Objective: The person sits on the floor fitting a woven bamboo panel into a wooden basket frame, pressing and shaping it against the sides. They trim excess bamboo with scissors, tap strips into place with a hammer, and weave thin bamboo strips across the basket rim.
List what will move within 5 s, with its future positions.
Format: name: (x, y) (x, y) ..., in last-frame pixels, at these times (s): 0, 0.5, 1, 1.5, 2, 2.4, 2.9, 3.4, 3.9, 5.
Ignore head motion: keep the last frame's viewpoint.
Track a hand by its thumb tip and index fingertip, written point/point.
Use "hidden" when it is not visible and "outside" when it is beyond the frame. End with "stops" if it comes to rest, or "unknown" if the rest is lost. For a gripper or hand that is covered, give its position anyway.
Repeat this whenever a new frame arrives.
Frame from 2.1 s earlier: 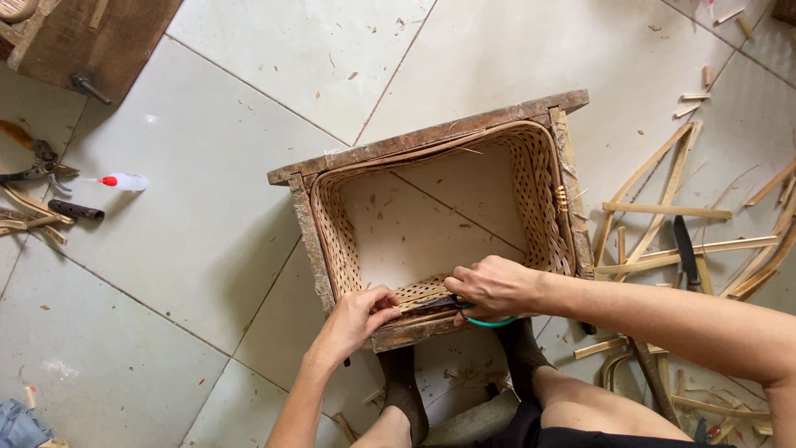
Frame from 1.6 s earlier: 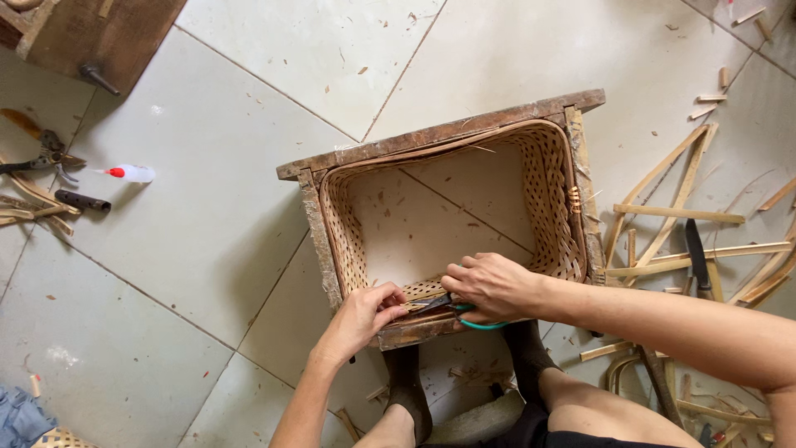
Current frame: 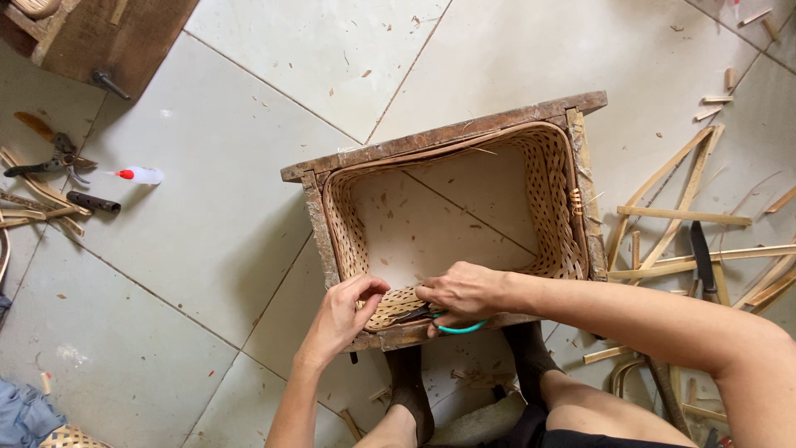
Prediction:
green-handled scissors: (438, 317) (436, 316) (546, 124) (638, 183) (639, 167) stops
wooden frame with woven bamboo basket: (450, 221) (452, 226) (451, 234) (402, 241) (413, 238) (423, 236) (436, 232) (463, 221) (468, 225) (470, 229)
black-bladed knife with wooden handle: (705, 268) (705, 268) (705, 268) (705, 268) (705, 268) (716, 311) (723, 272) (496, 145) (331, 105) (293, 139)
hammer with wooden handle: (663, 388) (663, 388) (663, 388) (663, 388) (685, 410) (643, 350) stops
left hand: (377, 297)/(382, 287) (369, 279)/(375, 271) (329, 204)/(315, 193) (293, 231)/(280, 220) unknown
right hand: (432, 338)/(437, 296) (434, 332)/(444, 294) (532, 140)/(546, 131) (633, 199)/(646, 182) (586, 337)/(591, 331) (677, 287)/(691, 274) (709, 265)/(714, 246) (439, 172)/(411, 157) (342, 175)/(344, 170) (328, 184)/(332, 175)

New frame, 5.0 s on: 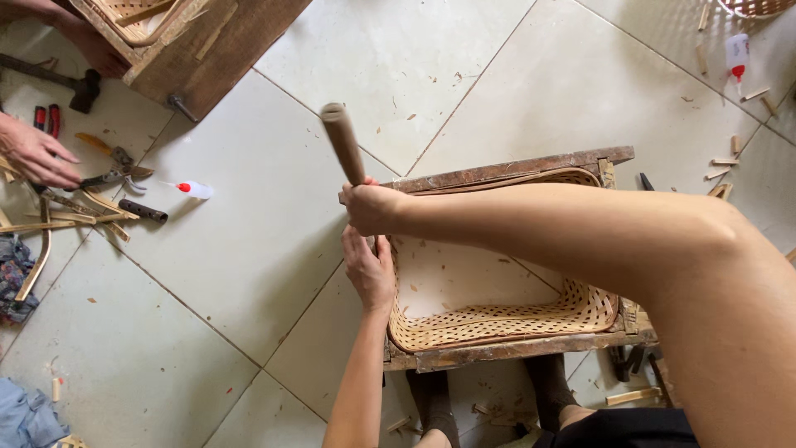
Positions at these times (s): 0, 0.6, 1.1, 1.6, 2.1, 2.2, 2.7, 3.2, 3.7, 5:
wooden frame with woven bamboo basket: (501, 264) (497, 266) (495, 262) (490, 258) (493, 251) (493, 250) (490, 253) (474, 262) (462, 268) (472, 268)
black-bladed knife with wooden handle: (352, 168) (305, 191) (539, 181) (621, 269) (443, 359) (442, 360) (435, 365) (515, 333) (651, 421) (611, 399)
left hand: (381, 239)/(361, 223) (379, 239)/(365, 224) (377, 235)/(350, 211) (391, 380)/(398, 348) (391, 369)/(404, 339) (392, 369)/(405, 339) (389, 372)/(406, 340) (417, 386)/(425, 335) (469, 373)/(482, 343) (485, 352)/(489, 341)
right hand: (371, 212)/(376, 204) (353, 215)/(359, 202) (472, 183)/(461, 174) (585, 241)/(561, 231) (428, 361)/(418, 342) (429, 360)/(419, 341) (428, 375)/(418, 339) (498, 336)/(488, 300) (646, 382)/(663, 375) (523, 375)/(511, 337)

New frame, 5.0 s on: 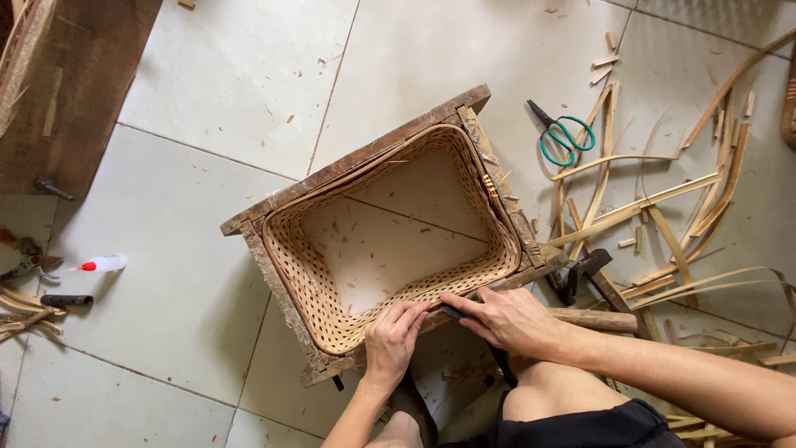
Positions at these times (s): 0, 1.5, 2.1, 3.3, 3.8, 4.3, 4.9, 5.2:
wooden frame with woven bamboo basket: (388, 239) (379, 251) (386, 242) (362, 230) (356, 234) (361, 236) (387, 237) (387, 237)
black-bladed knife with wooden handle: (547, 317) (585, 356) (616, 316) (526, 316) stops
hammer with wooden handle: (607, 287) (607, 287) (607, 287) (614, 320) (578, 306) stops
long curved bamboo strip: (740, 271) (740, 271) (740, 271) (740, 271) (740, 271) (754, 293) (751, 196) (577, 14)
left hand: (424, 314)/(424, 302) (419, 343)/(422, 313) (431, 337)/(434, 306) (383, 329)/(387, 302) (380, 336)/(385, 308) (390, 337)/(395, 309) (485, 324)/(480, 270) (385, 277)/(390, 255)
right hand: (464, 323)/(442, 292) (523, 275)/(535, 275) (545, 257)/(549, 273) (625, 355)/(635, 342) (585, 367)/(600, 361) (586, 380)/(591, 373) (575, 276)/(580, 247) (432, 301)/(405, 242)

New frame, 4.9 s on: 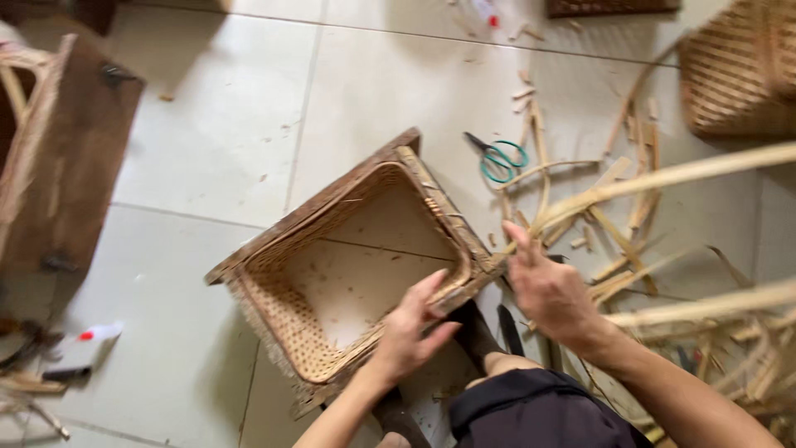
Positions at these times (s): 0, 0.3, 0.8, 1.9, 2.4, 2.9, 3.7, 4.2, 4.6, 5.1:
wooden frame with woven bamboo basket: (354, 271) (354, 271) (354, 271) (355, 253) (358, 258) (354, 263) (349, 262) (354, 254) (353, 256) (350, 272)
long curved bamboo strip: (659, 178) (466, 57) (410, 131) (394, 137) (395, 137) (369, 141) (369, 162) (362, 151) (357, 145) (354, 168)
left hand: (450, 329)/(437, 278) (352, 298)/(356, 278) (321, 355)/(315, 335) (359, 375)/(339, 355) (355, 386)/(341, 365) (357, 387)/(341, 369) (360, 386)/(340, 369) (362, 366)/(338, 348) (360, 356)/(338, 350) (372, 378)/(348, 367)
right hand: (519, 270)/(518, 243) (378, 302)/(339, 248) (420, 324)/(371, 324) (389, 333)/(373, 332) (424, 156)/(435, 145) (421, 159)/(421, 154) (498, 277)/(470, 261) (493, 263)/(474, 254) (484, 264)/(476, 246) (419, 231)/(394, 220)

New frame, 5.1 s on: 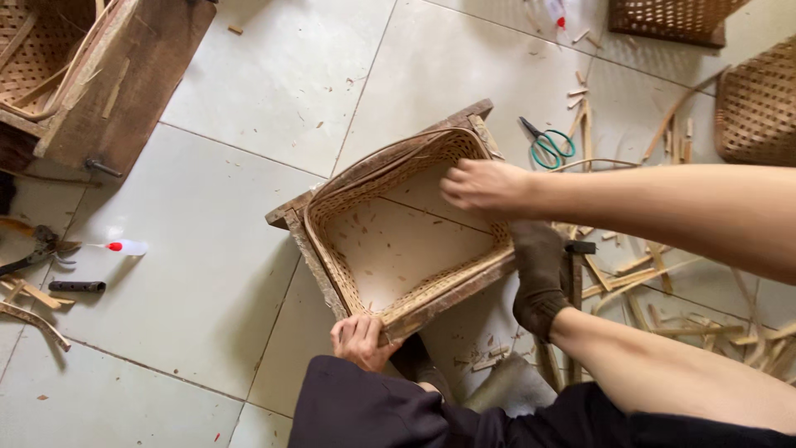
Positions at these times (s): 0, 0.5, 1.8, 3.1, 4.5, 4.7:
long curved bamboo strip: (410, 137) (392, 166) (408, 181) (423, 190) (411, 174) (414, 169)
left hand: (399, 338)/(380, 323) (344, 280)/(327, 281) (390, 204)/(398, 170) (410, 208)/(406, 204) (409, 200)/(384, 157) (418, 190)/(381, 163)
right hand: (471, 202)/(448, 189) (389, 182)/(376, 175) (422, 190)/(410, 180) (499, 183)/(500, 181) (447, 311)/(451, 301) (433, 326)/(439, 314)

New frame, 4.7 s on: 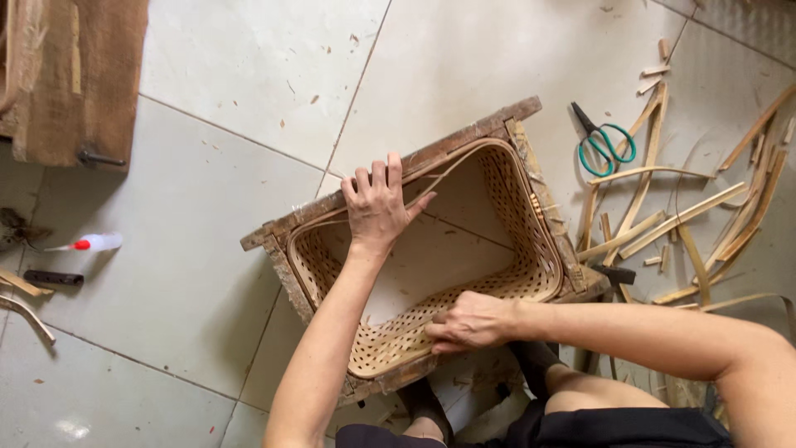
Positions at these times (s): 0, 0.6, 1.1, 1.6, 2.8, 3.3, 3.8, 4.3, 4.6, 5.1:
wooden frame with woven bamboo basket: (423, 255) (422, 257) (421, 257) (415, 259) (398, 254) (310, 215) (329, 209) (389, 249) (401, 312) (389, 309)
long curved bamboo strip: (429, 184) (436, 167) (438, 160) (425, 300) stops
flat bamboo stick: (682, 218) (682, 218) (682, 218) (682, 218) (682, 218) (682, 218) (673, 181) (715, 166) (779, 96) (454, 277)
left hand: (434, 190)/(390, 154) (430, 190)/(387, 166) (426, 185)/(389, 170) (422, 222)/(400, 186) (453, 354)/(453, 302) (339, 334)/(367, 279) (431, 292)/(418, 254) (462, 342)/(463, 315) (557, 269)/(539, 226) (511, 265)/(512, 252)
right hand: (438, 351)/(446, 334) (430, 348)/(441, 329) (424, 342)/(436, 326) (472, 322)/(469, 297) (506, 190)/(495, 178) (623, 213)/(626, 213) (597, 197)/(598, 194) (660, 191)/(658, 191) (682, 120)/(666, 119) (349, 170)/(368, 160)

